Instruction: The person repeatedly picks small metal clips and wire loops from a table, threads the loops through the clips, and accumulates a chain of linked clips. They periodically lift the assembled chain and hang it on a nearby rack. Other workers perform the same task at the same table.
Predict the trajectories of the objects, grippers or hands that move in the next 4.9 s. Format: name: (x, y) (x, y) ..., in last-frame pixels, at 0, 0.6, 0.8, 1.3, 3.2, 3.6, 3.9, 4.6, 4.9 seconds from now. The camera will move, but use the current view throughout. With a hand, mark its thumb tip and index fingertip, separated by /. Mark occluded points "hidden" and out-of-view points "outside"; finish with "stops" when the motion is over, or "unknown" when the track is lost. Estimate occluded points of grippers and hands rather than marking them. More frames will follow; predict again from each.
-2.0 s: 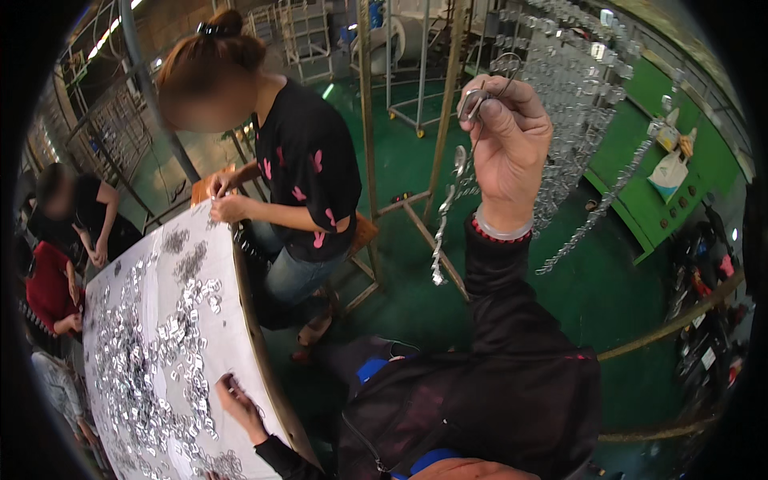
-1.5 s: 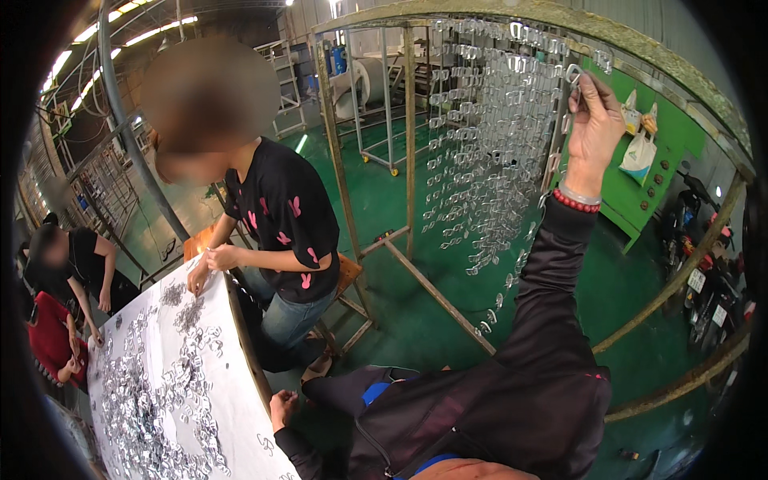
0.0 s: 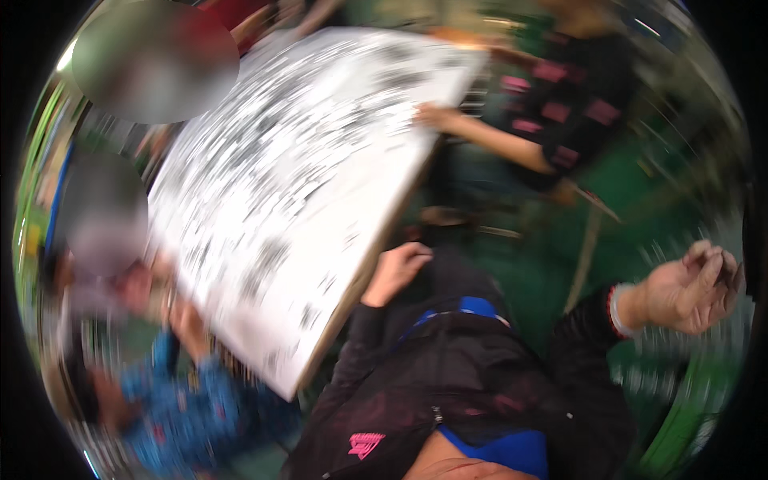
short chain of clips and wire hooks: hidden (381, 275) (374, 267) (358, 238) (379, 233) (380, 230) (378, 228) (370, 233) (366, 242)
left hand: (424, 258)/(424, 254) (382, 280)/(385, 277) (376, 273)/(378, 270) (358, 245)/(359, 241) (382, 246)/(379, 243) (283, 261)/(281, 261) (293, 261)/(291, 261) (368, 242)/(363, 238) (362, 247)/(359, 242)
right hand: (723, 262)/(733, 253) (339, 175)/(336, 171) (337, 182)/(332, 171) (373, 210)/(371, 205) (381, 226)/(375, 220) (384, 219)/(379, 212) (386, 222)/(380, 217) (376, 239)/(369, 231) (352, 166)/(354, 175)

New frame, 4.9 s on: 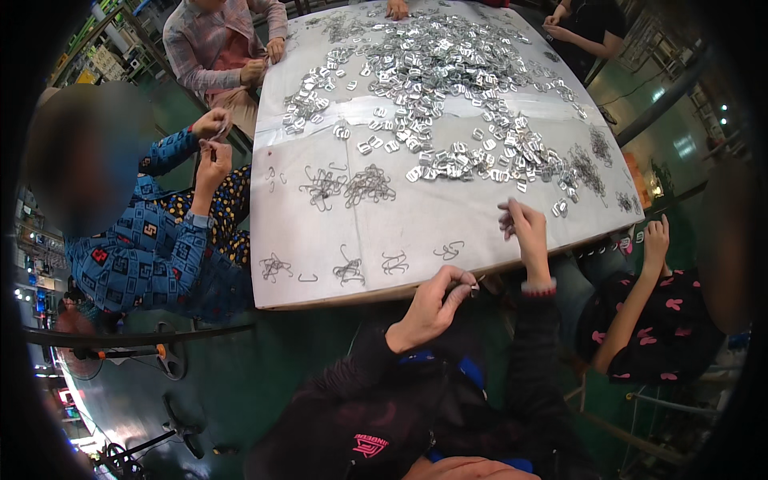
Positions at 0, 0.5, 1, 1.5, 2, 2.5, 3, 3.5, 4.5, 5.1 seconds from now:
short chain of clips and wire hooks: (473, 288) (472, 292) (472, 308) (483, 305) (499, 294) (489, 292) (488, 298) (484, 306) (472, 300) (488, 289)
silver metal clip: hidden (478, 181) (474, 183) (488, 242) (501, 284) hidden hidden hidden hidden hidden
silver metal clip: hidden hidden hidden (484, 196) (484, 196) (484, 196) (484, 196) (484, 196) (485, 211) (492, 282)
left hand: (465, 288)/(468, 282) (466, 299)/(468, 293) (470, 306)/(472, 301) (479, 308)/(481, 302) (489, 302)/(490, 294) (386, 203)/(386, 199) (363, 210)/(363, 208) (480, 303)/(479, 297) stops
right hand: (509, 204)/(500, 209) (473, 184)/(479, 175) (476, 185)/(471, 181) (491, 243)/(484, 234) (508, 292)/(506, 280) (506, 296)/(506, 284) (505, 299)/(510, 284) (495, 303)/(497, 295) (486, 206)/(487, 204) (497, 287)/(501, 276)

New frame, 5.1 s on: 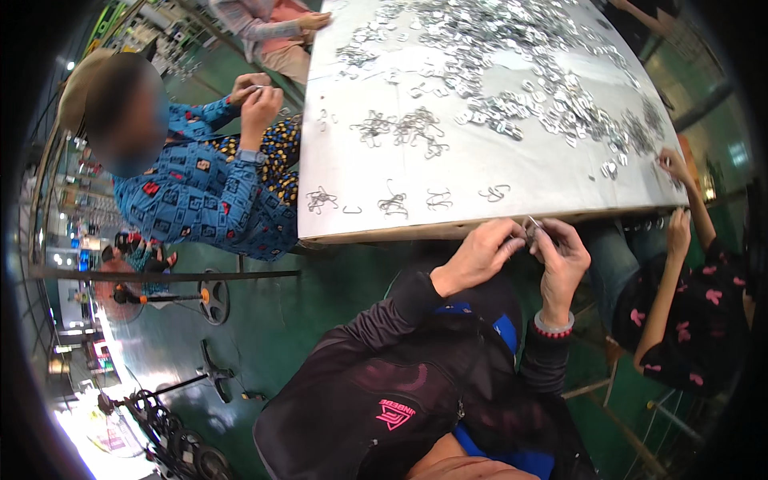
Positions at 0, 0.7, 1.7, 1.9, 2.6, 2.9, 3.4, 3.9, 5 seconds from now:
short chain of clips and wire hooks: (529, 233) (524, 240) (531, 234) (526, 235) (509, 238) (522, 238) (534, 237) (520, 234) (514, 246)
silver metal clip: hidden hidden hidden hidden (532, 174) (531, 226) (535, 229) hidden hidden
left hand: (518, 243)/(518, 236) (423, 155)/(422, 153) (528, 238)/(530, 229) (519, 233)/(521, 229) (510, 239)/(510, 233) (517, 236)/(516, 230) (518, 252)/(519, 242) (433, 151)/(430, 148) (508, 232)/(510, 226)
right hand: (538, 231)/(544, 220) (548, 232)/(551, 226) (533, 244)/(534, 239) (555, 198)/(550, 191) (532, 173)/(532, 169) (539, 233)/(542, 216) (540, 243)/(543, 229) (530, 242)/(531, 230) (528, 249)/(531, 237)

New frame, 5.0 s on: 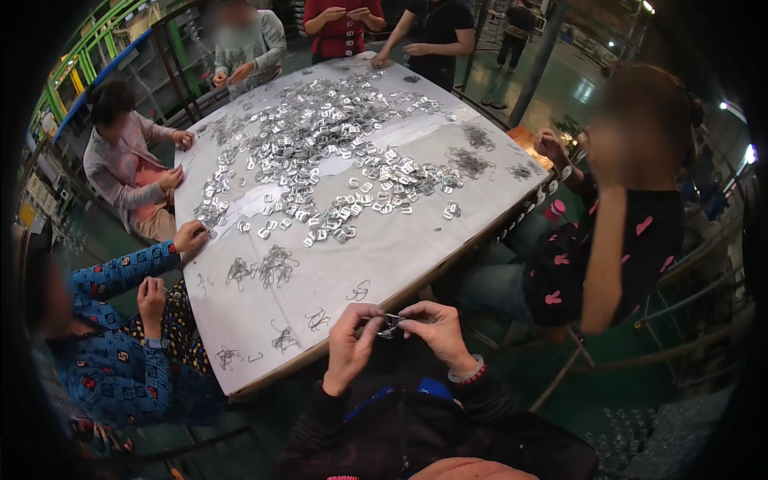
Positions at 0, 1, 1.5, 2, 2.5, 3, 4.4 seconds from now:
short chain of clips and wire hooks: (389, 326) (391, 327) (390, 332) (396, 334) (396, 327) (393, 327) (413, 291)
silver metal clip: hidden (340, 224) (364, 256) stops
silver metal clip: hidden hidden hidden hidden hidden (401, 240) (402, 282)
left hand: (377, 319)/(376, 314) (389, 329)/(391, 324) (385, 333)/(387, 328) (390, 338)/(393, 332) (392, 330)/(394, 325) (392, 328)/(396, 323) (278, 273)/(266, 273)
right hand: (402, 322)/(400, 312) (347, 237)/(341, 220) (369, 255)/(369, 248) (392, 240)/(390, 234) (399, 240)/(395, 236) (399, 241)/(395, 233) (413, 284)/(406, 275)

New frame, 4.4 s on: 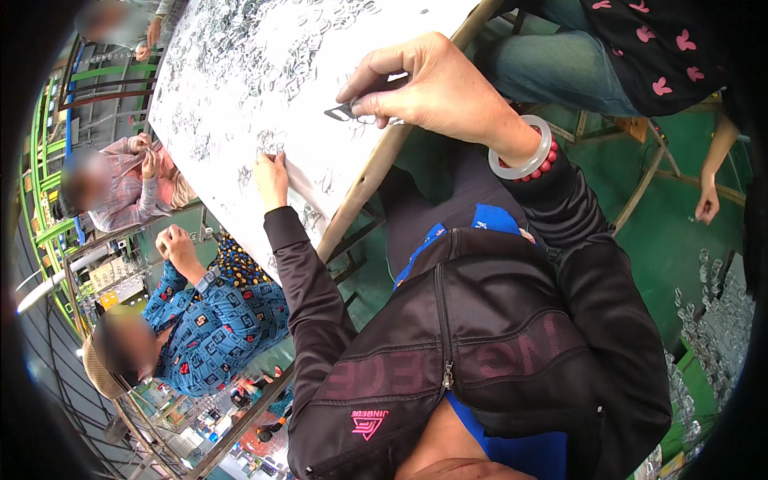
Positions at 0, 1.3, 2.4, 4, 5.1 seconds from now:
short chain of clips and wire hooks: (366, 115) (389, 160) (386, 167) (386, 168) (378, 154)
silver metal clip: (339, 82) (339, 82) (339, 82) (339, 82) (368, 96)
left hand: (280, 152)/(272, 159) (372, 149)/(368, 140) (380, 156)/(377, 152) (371, 164)/(367, 158) (375, 160)/(371, 153)
right hand: (360, 106)/(345, 99) (393, 141)/(388, 129) (382, 80)/(380, 72) (399, 148)/(393, 137) (370, 82)/(365, 75)

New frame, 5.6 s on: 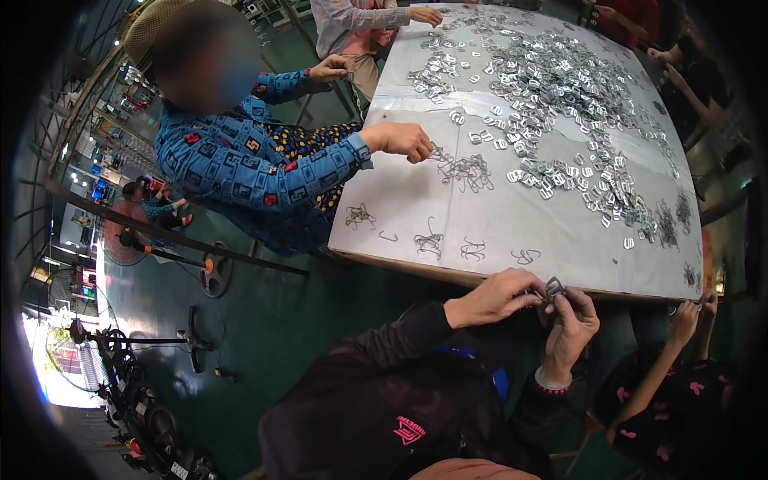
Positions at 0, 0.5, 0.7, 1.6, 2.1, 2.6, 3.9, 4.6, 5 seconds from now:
short chain of clips and wire hooks: (544, 301) (526, 296) (529, 297) (539, 299) (534, 287) (533, 291) (543, 284) (548, 290) (550, 287)
silver metal clip: hidden hidden hidden hidden (547, 189) (558, 237) (557, 278) hidden hidden
left hand: (535, 299)/(540, 286) (470, 177)/(468, 173) (464, 164)/(464, 161) (536, 298)/(542, 293) (531, 288)/(536, 283) (529, 293)/(535, 290) (459, 182)/(460, 178) (550, 285)/(551, 278) (546, 286)/(547, 277)
right hand: (558, 297)/(565, 289) (553, 301)/(559, 294) (550, 301)/(556, 292) (543, 300)/(547, 295) (564, 205)/(555, 183) (565, 236)/(564, 227) (565, 287)/(569, 278) (561, 289)/(565, 278) (551, 291)/(556, 287)

